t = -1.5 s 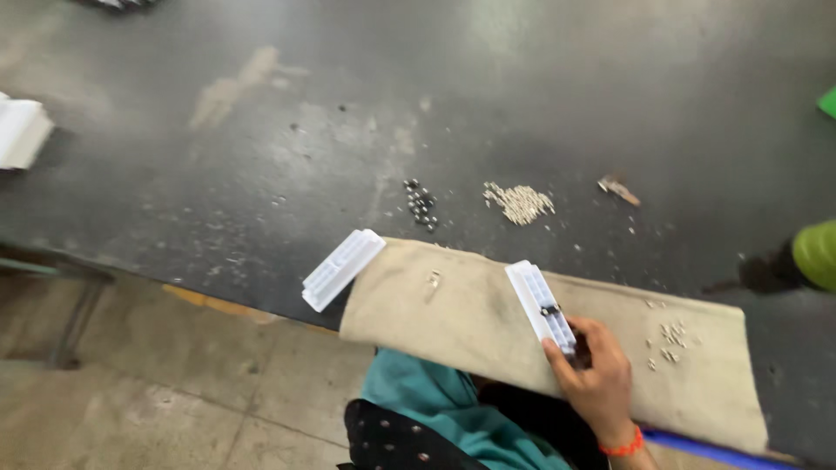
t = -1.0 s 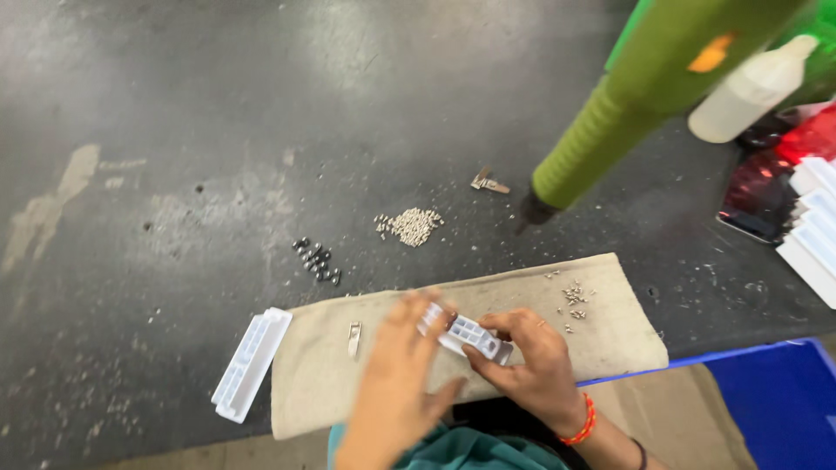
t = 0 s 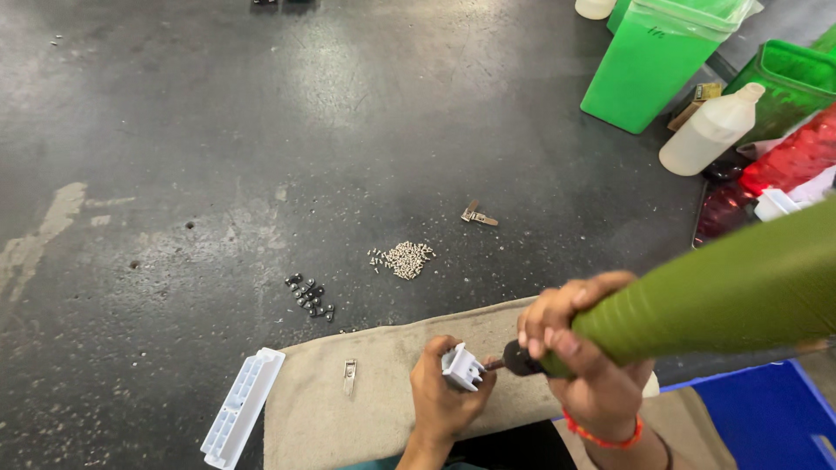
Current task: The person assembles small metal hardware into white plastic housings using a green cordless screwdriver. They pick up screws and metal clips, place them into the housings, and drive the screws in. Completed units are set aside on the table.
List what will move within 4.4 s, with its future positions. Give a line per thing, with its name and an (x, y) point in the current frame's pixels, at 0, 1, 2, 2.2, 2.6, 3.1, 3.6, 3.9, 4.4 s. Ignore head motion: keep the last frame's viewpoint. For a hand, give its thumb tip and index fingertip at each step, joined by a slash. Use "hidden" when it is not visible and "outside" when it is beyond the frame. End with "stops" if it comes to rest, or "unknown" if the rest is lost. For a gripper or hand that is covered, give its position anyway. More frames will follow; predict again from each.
white plastic housing: (462, 368) (474, 374) (479, 449) outside (486, 463) (479, 446) (467, 394) (464, 396) (456, 401)
green electric screwdriver: (712, 298) (648, 280) (671, 348) (666, 316) (628, 89) stops
metal clip: (482, 218) (482, 218) (482, 218) (482, 218) (482, 218) (482, 218) (482, 218) (482, 222) (492, 286)
left hand: (493, 363)/(456, 341) (508, 370)/(469, 351) (518, 459)/(502, 466) (507, 442)/(483, 433) (513, 437)/(487, 424) (513, 431)/(474, 406) (491, 388)/(463, 368) (493, 388)/(462, 367) (488, 394)/(456, 371)
right hand: (564, 333)/(583, 301) (519, 338)/(535, 306) (691, 371)/(677, 313) (677, 358)/(677, 302) outside (542, 436)/(534, 432) (531, 335)/(528, 326) (488, 235)/(496, 219) (505, 284)/(499, 281)

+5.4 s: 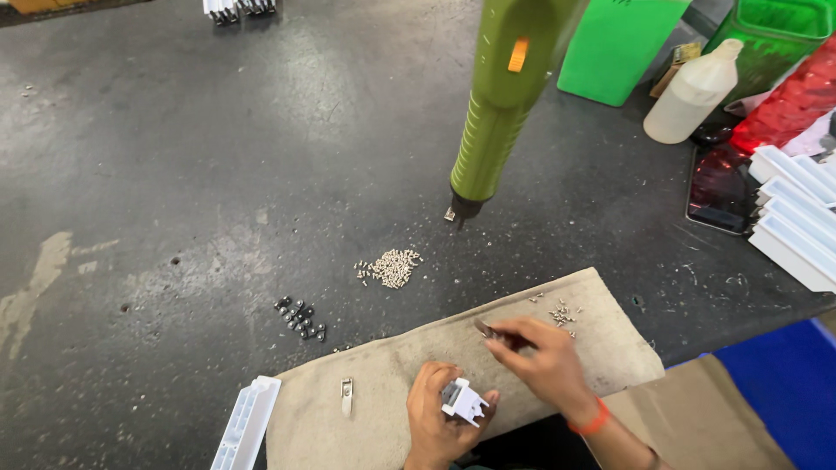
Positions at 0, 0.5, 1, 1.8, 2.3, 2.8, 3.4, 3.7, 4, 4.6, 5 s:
white plastic housing: (464, 401) (460, 400) (454, 404) (457, 407) (452, 407) (438, 374) (449, 363) (451, 365) (456, 364) stops
metal clip: (490, 332) (479, 406) (478, 408) (476, 398) (472, 401) (454, 377) (453, 360) (454, 359) (453, 357) (452, 362) (452, 366)
left hand: (495, 393)/(458, 371) (489, 412)/(456, 369) (488, 413)/(439, 372) (490, 408)/(459, 370) (485, 405)/(450, 375) (472, 372)/(437, 342) (481, 365)/(448, 330) (484, 368)/(449, 332) (487, 369)/(451, 332) stops
right hand: (492, 349)/(495, 331) (479, 425)/(488, 401) (478, 430)/(487, 408) (471, 426)/(479, 411) (460, 429)/(473, 407) (492, 317)/(493, 308) (418, 261)/(417, 258) (419, 262)/(420, 257) (479, 333)/(481, 324) (472, 371)/(471, 360) (467, 363)/(472, 354)

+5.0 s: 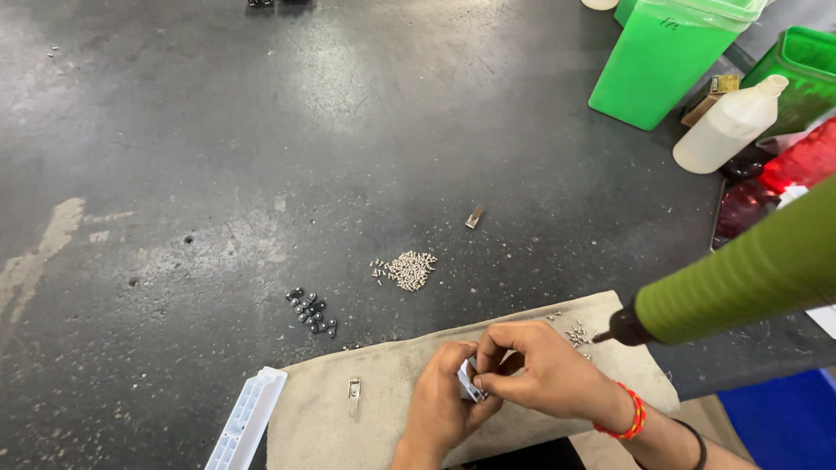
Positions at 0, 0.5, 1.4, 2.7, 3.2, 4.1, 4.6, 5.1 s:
white plastic housing: (470, 380) (469, 374) (468, 369) (458, 373) (454, 375) (462, 366) stops
metal clip: (477, 388) (476, 384) (476, 376) hidden hidden (470, 370) stops
left hand: (500, 391)/(473, 349) (500, 388)/(470, 343) (500, 382)/(466, 340) (492, 382)/(459, 341) (485, 381)/(455, 337) (491, 380)/(461, 336) (497, 378)/(462, 335) (495, 373)/(463, 336)
right hand: (482, 382)/(489, 373) (492, 393)/(482, 377) (496, 401)/(479, 377) (479, 384)/(485, 377) (477, 390)/(472, 378) (491, 395)/(477, 377) (494, 391)/(479, 372) (732, 293)/(754, 216)

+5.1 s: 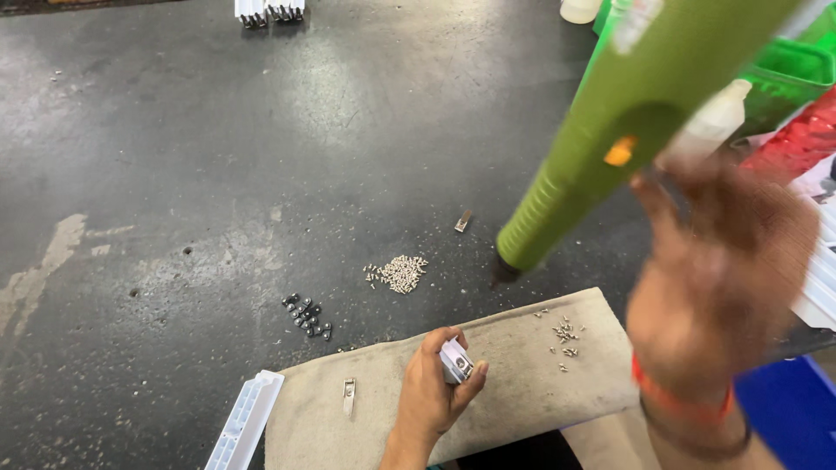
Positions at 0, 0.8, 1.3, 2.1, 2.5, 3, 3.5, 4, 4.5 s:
white plastic housing: (455, 360) (460, 357) (463, 354) (464, 352) (465, 349) (465, 345) (464, 348) (458, 337) (452, 333)
green electric screwdriver: (620, 111) (690, 254) (687, 312) (668, 304) (642, 294) (623, 266) (601, 264) (552, 297) (582, 249)
metal clip: (461, 364) (467, 360) (470, 358) (472, 355) (472, 352) (472, 346) (471, 350) (463, 339) (457, 338)
small silver screw: (460, 363) (467, 358) (467, 358) (465, 354) (461, 348) (458, 338) hidden hidden hidden
left hand: (485, 365)/(453, 330) (490, 362)/(455, 326) (491, 362)/(458, 325) (493, 359)/(460, 322) (492, 356)/(459, 319) (491, 347)/(459, 314) (493, 351)/(459, 319) (483, 331)/(458, 315) (484, 335)/(450, 311)
right hand: (672, 259)/(689, 192) (583, 294)/(588, 263) (572, 336)/(582, 304) (553, 333)/(565, 299) (537, 319)/(548, 287) (523, 296)/(536, 273) (499, 296)/(514, 256) (474, 311)/(483, 261) (484, 281)/(493, 242)

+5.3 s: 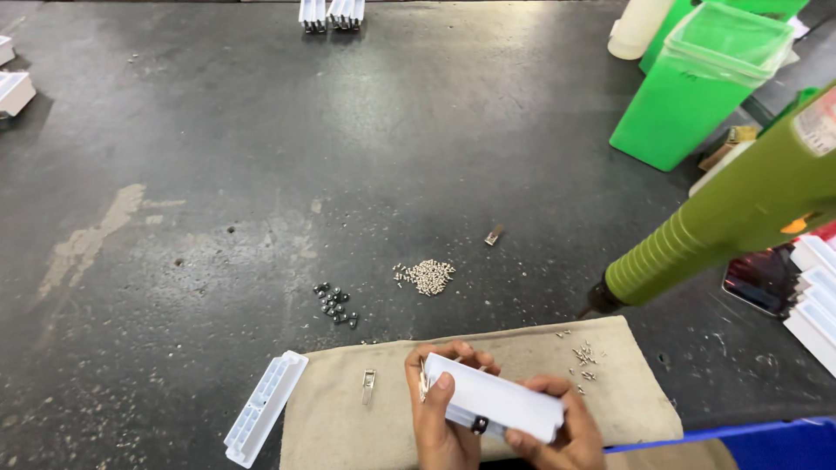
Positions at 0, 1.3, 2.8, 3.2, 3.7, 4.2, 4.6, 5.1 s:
white plastic housing: (494, 399) (472, 369) (472, 385) (471, 385) (452, 395) (457, 394) stops
green electric screwdriver: (738, 202) (681, 279) (718, 174) stops
metal clip: (494, 234) (494, 234) (494, 234) (493, 240) (507, 370) (498, 360) (506, 384) (471, 397)
left hand: (442, 373)/(432, 341) (508, 376)/(465, 344) (509, 389)/(466, 355) (514, 385)/(466, 345) (496, 387)/(448, 345) (491, 399)/(449, 358) (493, 398)/(454, 362) (484, 403)/(456, 363)
right hand: (517, 431)/(528, 385) (543, 334)/(554, 303) (573, 253)/(531, 235) (488, 239)/(484, 219) (509, 360)/(498, 354) (504, 376)/(513, 354) (507, 403)/(515, 382) (480, 418)/(488, 393)

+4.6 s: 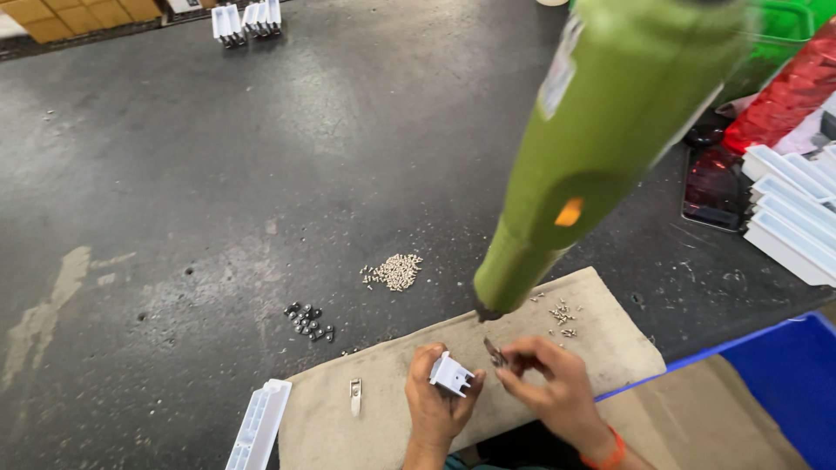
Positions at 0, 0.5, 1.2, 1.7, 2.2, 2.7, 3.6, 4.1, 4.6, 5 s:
metal clip: (496, 354) (460, 375) (458, 385) (451, 380) (457, 382) (458, 383) (459, 382) (459, 379) (464, 374) (466, 376)
small silver screw: hidden hidden hidden hidden hidden (424, 265) hidden hidden (461, 372) (467, 376)
left hand: (483, 372)/(437, 346) (476, 378)/(439, 347) (476, 389)/(437, 342) (475, 381)/(442, 344) (478, 384)/(444, 346) (483, 377)/(447, 345) (485, 375)/(449, 343) (483, 382)/(450, 341) (486, 377)/(452, 341) (492, 371)/(453, 339)
right hand: (498, 373)/(501, 351) (468, 395)/(471, 370) (461, 400)/(463, 379) (455, 399)/(464, 377) (461, 399)/(465, 376) (422, 267)/(422, 258) (471, 314)/(470, 317) (470, 386)/(463, 380) (470, 372)/(478, 363) (604, 267)/(624, 201)

